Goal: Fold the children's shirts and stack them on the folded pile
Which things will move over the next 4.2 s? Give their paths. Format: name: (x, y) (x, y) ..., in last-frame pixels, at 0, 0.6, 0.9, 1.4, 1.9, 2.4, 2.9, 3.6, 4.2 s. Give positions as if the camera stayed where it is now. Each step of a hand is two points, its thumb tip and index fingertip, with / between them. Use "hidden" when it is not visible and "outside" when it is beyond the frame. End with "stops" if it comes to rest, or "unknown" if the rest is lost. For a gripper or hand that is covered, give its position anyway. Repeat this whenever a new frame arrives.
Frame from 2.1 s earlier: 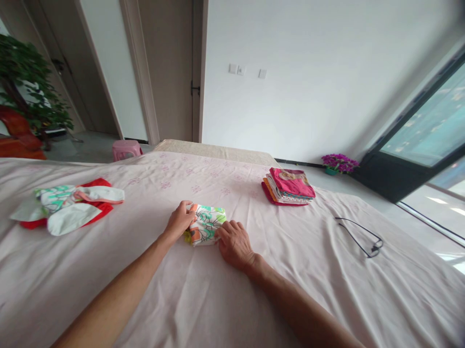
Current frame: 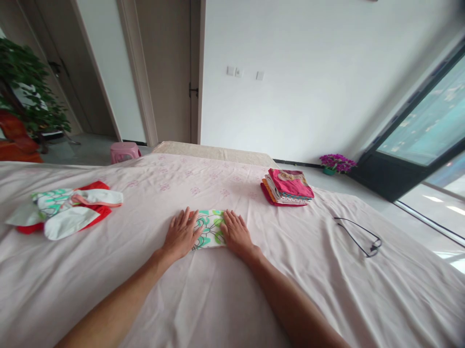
white printed shirt with lime-green trim: (209, 228) (208, 223) (212, 218) (212, 237) (214, 241) (212, 228) (217, 234) (208, 232) (210, 234)
left hand: (201, 227)/(197, 212) (207, 240)/(218, 233) (209, 218)/(212, 216) (204, 224)/(202, 219) (214, 233)/(213, 216) (224, 251)/(227, 242) (216, 239)/(220, 237) (219, 270)/(232, 254) (214, 264)/(225, 260)
right hand: (223, 225)/(223, 213) (237, 227)/(228, 215) (229, 227)/(226, 207) (228, 224)/(226, 220) (220, 235)/(219, 218) (240, 229)/(241, 229) (235, 226)/(235, 229) (221, 232)/(217, 216) (210, 227)/(213, 225)

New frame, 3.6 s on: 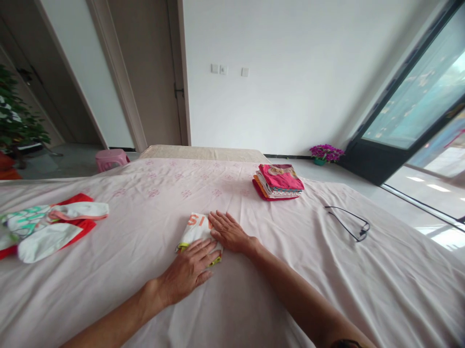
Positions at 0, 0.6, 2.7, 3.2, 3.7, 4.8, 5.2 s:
white printed shirt with lime-green trim: (198, 235) (201, 237) (277, 176) (279, 176) (280, 176) (283, 174) (283, 174)
white Daisy Duck shirt with coral trim: (45, 229) (45, 229) (45, 229) (45, 229) (45, 229) (159, 222) (192, 220)
left hand: (212, 273)/(224, 255) (206, 267)/(217, 262) unknown
right hand: (212, 233)/(208, 218) (200, 230)/(205, 227) (277, 182)/(275, 168) (275, 170)/(276, 164) (269, 171)/(272, 166) (233, 215)/(230, 207) (234, 212)/(229, 209)

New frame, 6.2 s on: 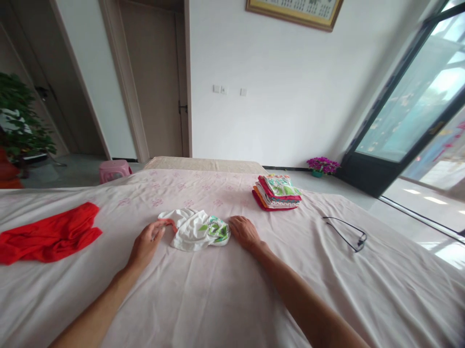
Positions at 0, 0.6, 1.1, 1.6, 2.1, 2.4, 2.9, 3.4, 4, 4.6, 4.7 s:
white Daisy Duck shirt with coral trim: (198, 229) (194, 217) (199, 213) (207, 224) (200, 173) (203, 179) (203, 209) (200, 227) (199, 232) stops
left hand: (164, 229)/(164, 224) (167, 214)/(167, 213) (140, 210)/(141, 205) (156, 235)/(159, 232) (142, 151)/(138, 148) (149, 185)/(148, 176) (143, 238)/(147, 238) unknown
right hand: (232, 225)/(228, 222) (174, 238)/(182, 234) (254, 197)/(250, 186) (260, 207)/(254, 208) (250, 158)/(249, 158) (251, 189)/(246, 186) (255, 225)/(249, 226) (237, 217)/(230, 213) (229, 209)/(232, 201) (211, 207)/(214, 198) (217, 204)/(220, 197)

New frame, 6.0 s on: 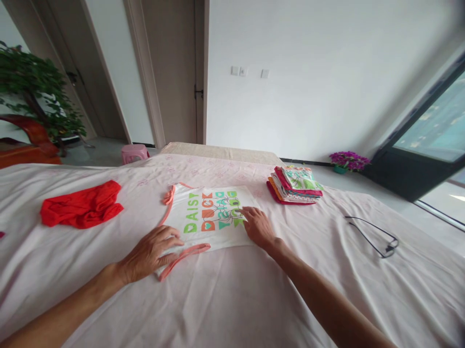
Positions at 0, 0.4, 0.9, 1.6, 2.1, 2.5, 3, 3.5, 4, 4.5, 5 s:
white Daisy Duck shirt with coral trim: (211, 215) (211, 216) (211, 217) (211, 217) (210, 222) (209, 220) (209, 220) (209, 191) (211, 176) (208, 206) (205, 218)
left hand: (177, 254)/(184, 245) (168, 266)/(172, 267) (174, 262)/(167, 272) (184, 229)/(180, 213) (206, 202)/(204, 193) (182, 191)/(180, 185) (177, 184)/(175, 184) (165, 140)/(160, 140) (155, 182)/(151, 181) (150, 239)/(153, 240) unknown
right hand: (244, 221)/(239, 212) (211, 252)/(210, 248) (214, 253)/(209, 252) (249, 224)/(253, 211) (211, 209)/(212, 197) (235, 195)/(238, 187) (243, 187)/(242, 187) (252, 157)/(253, 157) (258, 185)/(256, 183) (268, 221)/(258, 223) (232, 208)/(227, 199)

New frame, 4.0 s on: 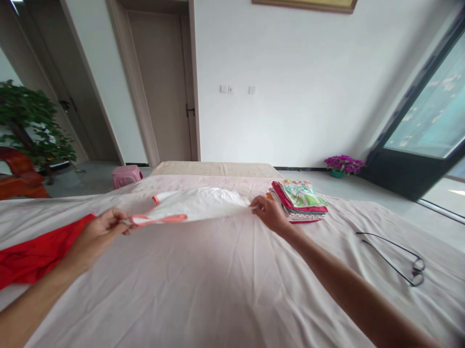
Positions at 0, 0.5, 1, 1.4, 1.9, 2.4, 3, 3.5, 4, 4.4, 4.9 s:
white Daisy Duck shirt with coral trim: (200, 205) (199, 240) (196, 256) (197, 253) (196, 255) (198, 252) (201, 253) (203, 252) (201, 254) stops
left hand: (132, 221)/(128, 218) (124, 297)/(129, 298) unknown
right hand: (255, 209)/(252, 207) (270, 253)/(259, 255) (228, 240)/(221, 228) (234, 226)/(238, 215) (202, 222)/(205, 211) (241, 214)/(248, 206) (238, 249)/(244, 233) (260, 261)/(250, 256) (241, 274)/(237, 274) (244, 270)/(242, 272) (240, 272)/(239, 275)

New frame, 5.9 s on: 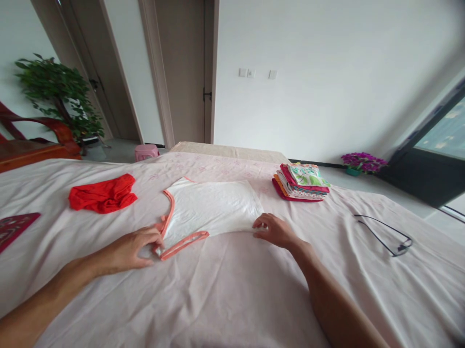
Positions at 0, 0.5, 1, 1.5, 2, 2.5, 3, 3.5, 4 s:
left hand: (150, 258)/(161, 251) (167, 228)/(171, 228) (180, 228)/(183, 224) (170, 226)/(178, 227) (172, 212)/(173, 215) (173, 213)/(173, 215) (179, 207)/(180, 206) (197, 227)/(199, 211) (175, 223)/(187, 218)
right hand: (258, 232)/(256, 230) (265, 235)/(261, 231) (267, 234)/(263, 231) (274, 231)/(265, 229) (266, 210)/(260, 209) (256, 200)/(252, 197) (253, 199)/(252, 193) (229, 220)/(229, 206) (256, 217)/(248, 211)

